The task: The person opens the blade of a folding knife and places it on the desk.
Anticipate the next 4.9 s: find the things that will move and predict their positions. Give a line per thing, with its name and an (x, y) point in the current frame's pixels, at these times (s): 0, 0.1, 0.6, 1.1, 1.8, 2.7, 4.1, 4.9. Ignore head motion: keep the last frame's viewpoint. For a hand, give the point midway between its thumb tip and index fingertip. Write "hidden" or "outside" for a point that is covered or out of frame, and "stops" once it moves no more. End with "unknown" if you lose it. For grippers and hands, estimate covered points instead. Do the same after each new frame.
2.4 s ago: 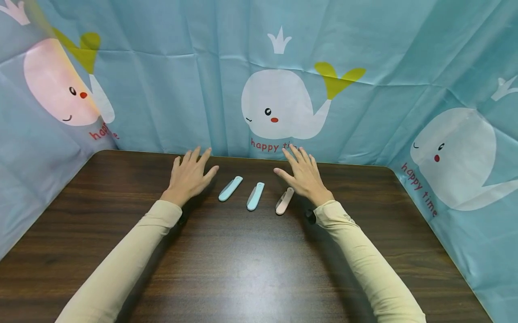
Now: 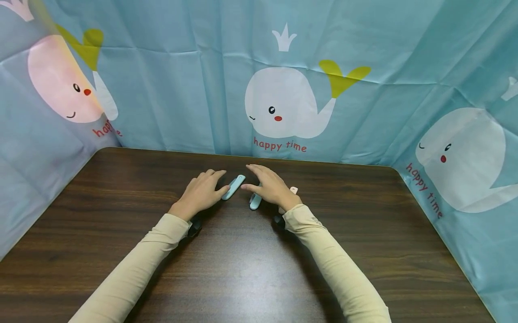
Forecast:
light blue folding knife: (234, 187) (234, 187) (234, 187) (235, 186) (236, 187) (238, 187) (251, 198) (258, 212)
left hand: (221, 180) (221, 181) (221, 189) (221, 194) (221, 197) (221, 196) (232, 202) (239, 216)
right hand: (238, 176) (237, 177) (235, 180) (236, 181) (240, 180) (243, 179) (260, 196) (268, 211)

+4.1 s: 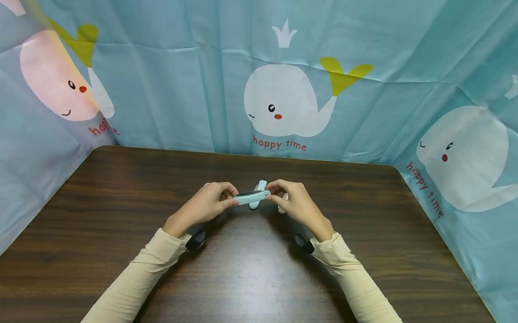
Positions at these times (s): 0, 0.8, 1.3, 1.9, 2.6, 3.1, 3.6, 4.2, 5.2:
light blue folding knife: (251, 197) (258, 212) (260, 209) (261, 203) (259, 203) (260, 209) (263, 217) (263, 214) (263, 219)
left hand: (231, 202) (239, 216) (242, 211) (244, 207) (245, 202) (250, 205) (253, 212) (251, 211) (251, 216)
right hand: (260, 195) (268, 211) (270, 210) (271, 208) (267, 214) (262, 209) (261, 212) (264, 210) (259, 214)

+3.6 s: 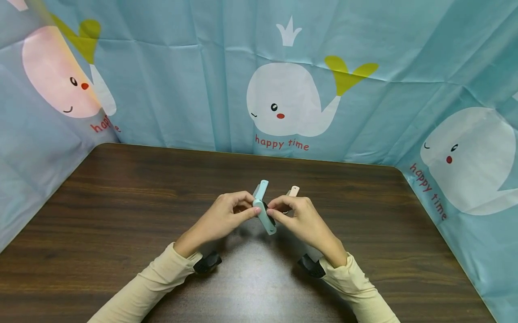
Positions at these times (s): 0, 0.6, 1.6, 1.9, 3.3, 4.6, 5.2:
light blue folding knife: (265, 217) (265, 214) (265, 219) (264, 216) (259, 215) (257, 211) (256, 211)
right hand: (262, 213) (266, 210) (261, 214) (266, 208) (269, 208) stops

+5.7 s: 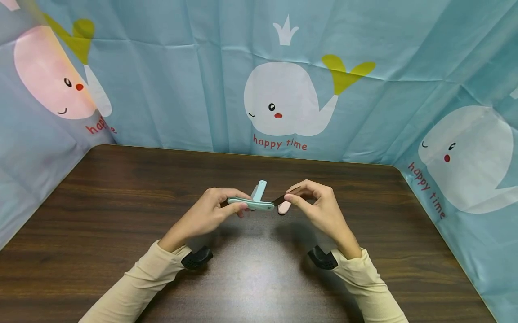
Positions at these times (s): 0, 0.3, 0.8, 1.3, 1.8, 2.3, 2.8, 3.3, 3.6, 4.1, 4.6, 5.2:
light blue folding knife: (254, 205) (252, 199) (251, 193) (250, 194) (249, 190) (250, 192) (250, 192) (248, 194) (248, 196) (249, 198) (246, 191) (238, 183)
left hand: (245, 206) (242, 200) (241, 194) (239, 195) (238, 190) (239, 195) (233, 195) (230, 198) (228, 201) (228, 204) (225, 199) (217, 191)
right hand: (281, 197) (285, 194) (287, 192) (285, 193) (285, 192) (285, 190) (284, 190) (284, 192) (283, 193) (282, 191) (276, 177) (265, 166)

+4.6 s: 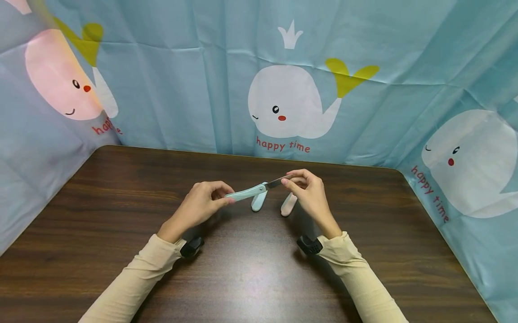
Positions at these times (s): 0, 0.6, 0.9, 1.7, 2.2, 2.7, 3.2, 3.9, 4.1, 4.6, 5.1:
light blue folding knife: (249, 192) (241, 184) (237, 182) (228, 180) stops
left hand: (228, 200) (221, 192) (218, 191) (209, 188) (209, 191) (207, 192) (218, 191) (241, 205) (245, 207) (245, 211) (243, 212)
right hand: (279, 178) (269, 168) (264, 164) (255, 164) (260, 169) (263, 172) (265, 179) (260, 186) (260, 187) (259, 188) (261, 191)

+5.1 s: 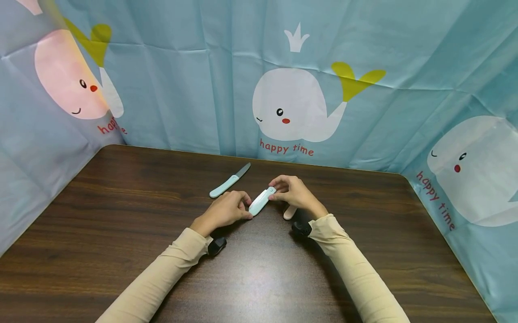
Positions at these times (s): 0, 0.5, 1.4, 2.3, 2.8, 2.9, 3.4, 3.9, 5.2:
light blue folding knife: (261, 201) (264, 201) (271, 208) (270, 220) (273, 215) (273, 215) (269, 213) (268, 217) (273, 229)
left hand: (246, 214) (245, 212) (250, 215) (250, 223) (256, 220) (256, 219) (256, 213) (258, 215) (263, 227)
right hand: (264, 193) (267, 193) (277, 206) (276, 223) (279, 220) (280, 220) (275, 224) (272, 229) (267, 225)

